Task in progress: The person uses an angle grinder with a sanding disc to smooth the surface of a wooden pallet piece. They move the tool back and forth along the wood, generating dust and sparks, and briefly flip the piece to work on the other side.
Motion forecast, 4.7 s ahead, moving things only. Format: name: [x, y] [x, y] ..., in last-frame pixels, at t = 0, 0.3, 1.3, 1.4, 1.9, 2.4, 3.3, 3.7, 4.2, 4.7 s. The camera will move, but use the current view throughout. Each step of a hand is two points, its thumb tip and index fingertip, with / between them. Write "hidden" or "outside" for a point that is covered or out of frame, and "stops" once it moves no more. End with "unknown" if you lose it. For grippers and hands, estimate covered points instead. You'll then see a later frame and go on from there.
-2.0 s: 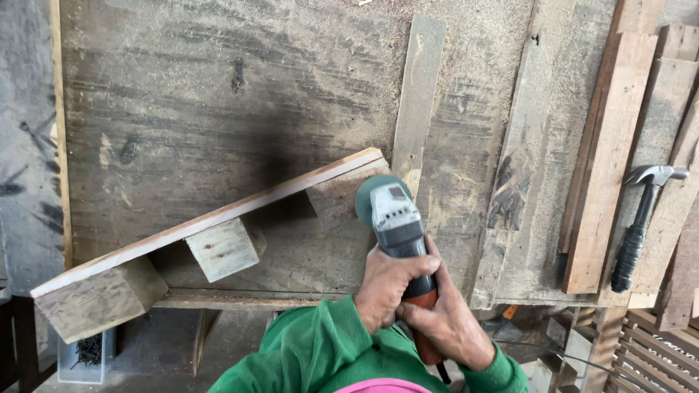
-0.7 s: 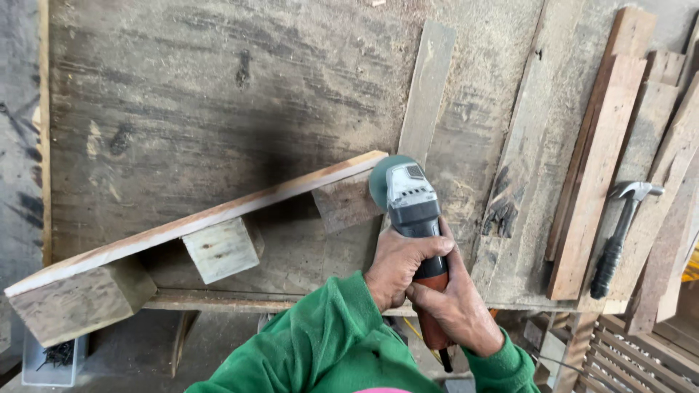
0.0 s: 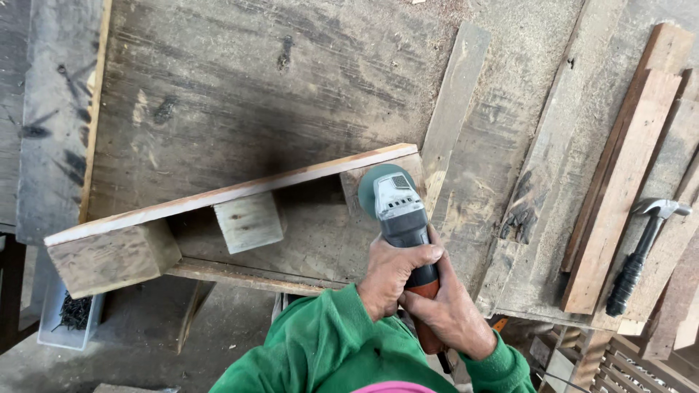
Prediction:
angle grinder with green sanding disc: [411, 245] [403, 247] [384, 262] [387, 255] [401, 267] [405, 276] [428, 277] [435, 270] [446, 264] [450, 254]
left hand: [436, 262]/[427, 248] [426, 264]/[419, 247] [408, 270]/[396, 249] [409, 268]/[402, 250] [425, 274]/[415, 255] [430, 283]/[419, 261] [455, 287]/[443, 266] [464, 281]/[451, 260] [476, 274]/[462, 253] [478, 264]/[464, 245]
right hand: [404, 300]/[428, 235] [397, 306]/[422, 237] [374, 317]/[403, 242] [380, 312]/[407, 242] [392, 321]/[421, 243] [399, 330]/[422, 251] [426, 325]/[445, 255] [433, 318]/[454, 249] [444, 310]/[462, 245] [443, 302]/[464, 242]

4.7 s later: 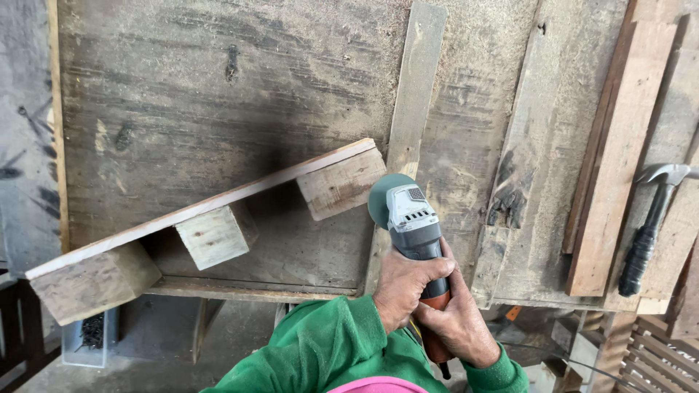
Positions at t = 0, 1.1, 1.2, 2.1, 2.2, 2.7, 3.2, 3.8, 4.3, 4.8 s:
angle grinder with green sanding disc: [422, 253] [359, 269] [355, 272] [368, 282] [377, 279] [406, 262] [404, 230] [412, 251] [401, 267] [376, 253]
left hand: [447, 264]/[437, 244] [382, 281]/[375, 259] [379, 284]/[371, 263] [389, 295]/[383, 270] [397, 293]/[391, 266] [429, 274]/[422, 249] [431, 235]/[419, 218] [437, 260]/[428, 239] [423, 277]/[413, 254] [398, 264]/[389, 242]
right hand: [413, 305]/[440, 239] [347, 322]/[378, 253] [343, 324]/[374, 255] [357, 330]/[389, 264] [366, 329]/[399, 262] [390, 311]/[426, 247] [395, 284]/[423, 212] [402, 304]/[429, 235] [388, 318]/[420, 254] [364, 306]/[396, 237]

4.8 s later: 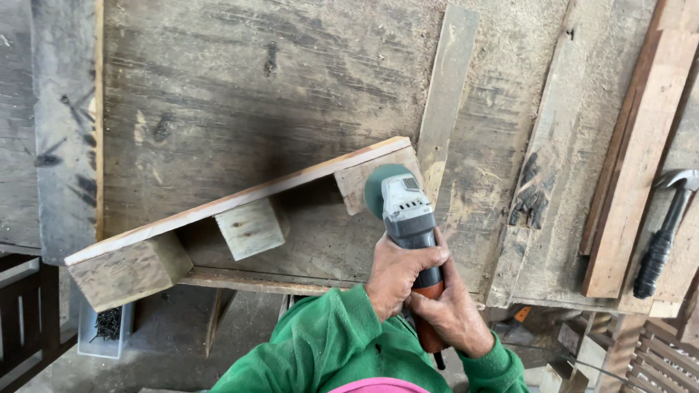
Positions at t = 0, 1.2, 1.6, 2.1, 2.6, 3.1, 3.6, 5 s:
angle grinder with green sanding disc: [417, 243] [409, 268] [432, 251] [367, 271] [444, 257] [388, 279] [435, 255] [383, 241]
left hand: [442, 252]/[429, 232] [431, 278]/[424, 257] [456, 262]/[444, 242] [393, 275]/[382, 258] [470, 271]/[464, 254] [410, 289]/[404, 270] [460, 266]/[454, 249] [405, 239]/[399, 222]
right hand: [407, 294]/[434, 229] [401, 318]/[429, 247] [421, 301]/[451, 235] [365, 324]/[383, 250] [431, 304]/[465, 245] [387, 330]/[408, 258] [422, 302]/[456, 244] [370, 285]/[407, 220]

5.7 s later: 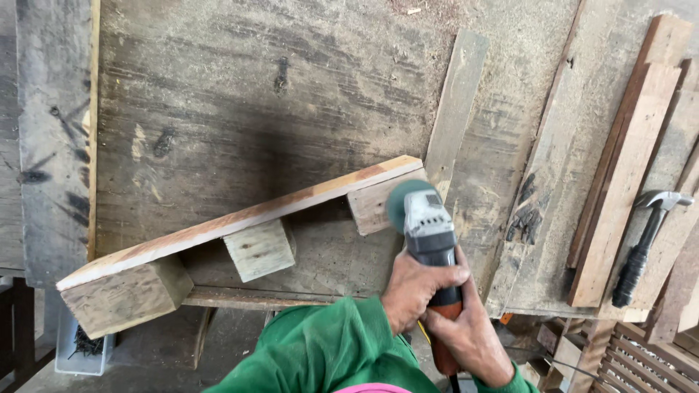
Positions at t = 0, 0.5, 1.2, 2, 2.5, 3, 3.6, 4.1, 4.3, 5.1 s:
angle grinder with green sanding disc: [436, 259] [396, 259] [462, 253] [427, 293] [428, 291] [465, 285] [473, 281] [480, 230] [484, 233] [495, 275]
left hand: [463, 271]/[452, 248] [420, 271]/[413, 252] [491, 268]/[482, 251] [451, 300]/[441, 278] [453, 301]/[441, 278] [496, 303]/[483, 277] [500, 288]/[486, 270] [511, 230]/[494, 222] [521, 233]/[503, 234] [522, 283]/[504, 263]
right hand: [422, 308]/[454, 242] [391, 315]/[414, 243] [452, 305]/[482, 243] [424, 341]/[444, 270] [428, 342]/[442, 268] [463, 337]/[479, 267] [467, 331]/[485, 262] [490, 281]/[478, 223] [504, 273]/[481, 231] [501, 326]/[498, 258]

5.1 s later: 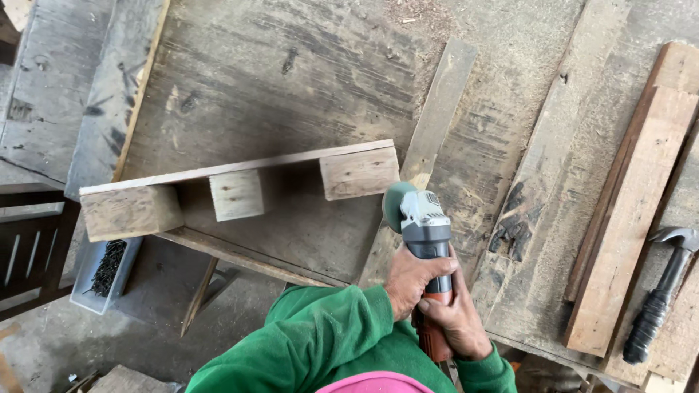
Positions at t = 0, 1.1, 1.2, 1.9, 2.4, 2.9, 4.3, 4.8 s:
angle grinder with green sanding disc: [430, 255] [292, 283] [259, 281] [103, 228] [164, 228] [222, 224] [224, 254] [223, 262]
left hand: [451, 264]/[442, 245] [294, 312]/[306, 274] [259, 304]/[271, 268] [89, 232]/[133, 215] [154, 232]/[186, 216] [217, 230]/[242, 212] [227, 264]/[247, 245] [228, 274]/[247, 251]
right hand: [422, 304]/[445, 246] [278, 331]/[316, 260] [243, 324]/[281, 255] [109, 277]/[136, 198] [156, 271]/[197, 199] [213, 267]/[252, 195] [206, 294]/[255, 226] [203, 303]/[251, 230]

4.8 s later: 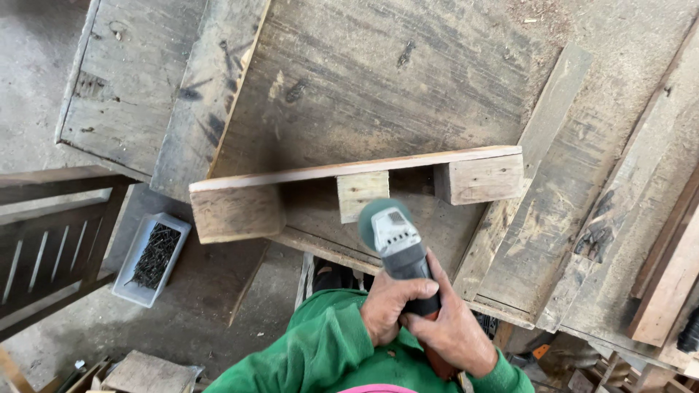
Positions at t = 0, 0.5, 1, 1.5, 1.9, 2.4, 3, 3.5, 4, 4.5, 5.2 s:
angle grinder with green sanding disc: [412, 274] [456, 284] [500, 296] [529, 331] [543, 331] [549, 318] [512, 306] [515, 351] [522, 330] [495, 313] [329, 269]
wooden pallet piece with three blocks: [362, 182] [362, 182] [362, 182] [347, 186] [515, 61] [385, 65] [418, 130] [396, 121] [382, 175] [374, 152] [374, 152]
left hand: [430, 287]/[430, 263] [476, 308]/[471, 280] [435, 273]/[414, 239] [484, 221]/[490, 148] [614, 119]/outside [297, 140]/[283, 128] [452, 165]/[433, 82] [445, 167]/[457, 83] [417, 224]/[440, 154] [413, 227]/[403, 199] [345, 279]/[348, 258]
right hand: [408, 316]/[429, 242] [442, 319]/[470, 268] [473, 303]/[491, 275] [512, 331]/[526, 315] [529, 333]/[534, 321] [533, 321]/[535, 307] [494, 311]/[501, 296] [499, 349]/[509, 336] [503, 333]/[517, 317] [473, 319]/[493, 294] [333, 321]/[345, 243]

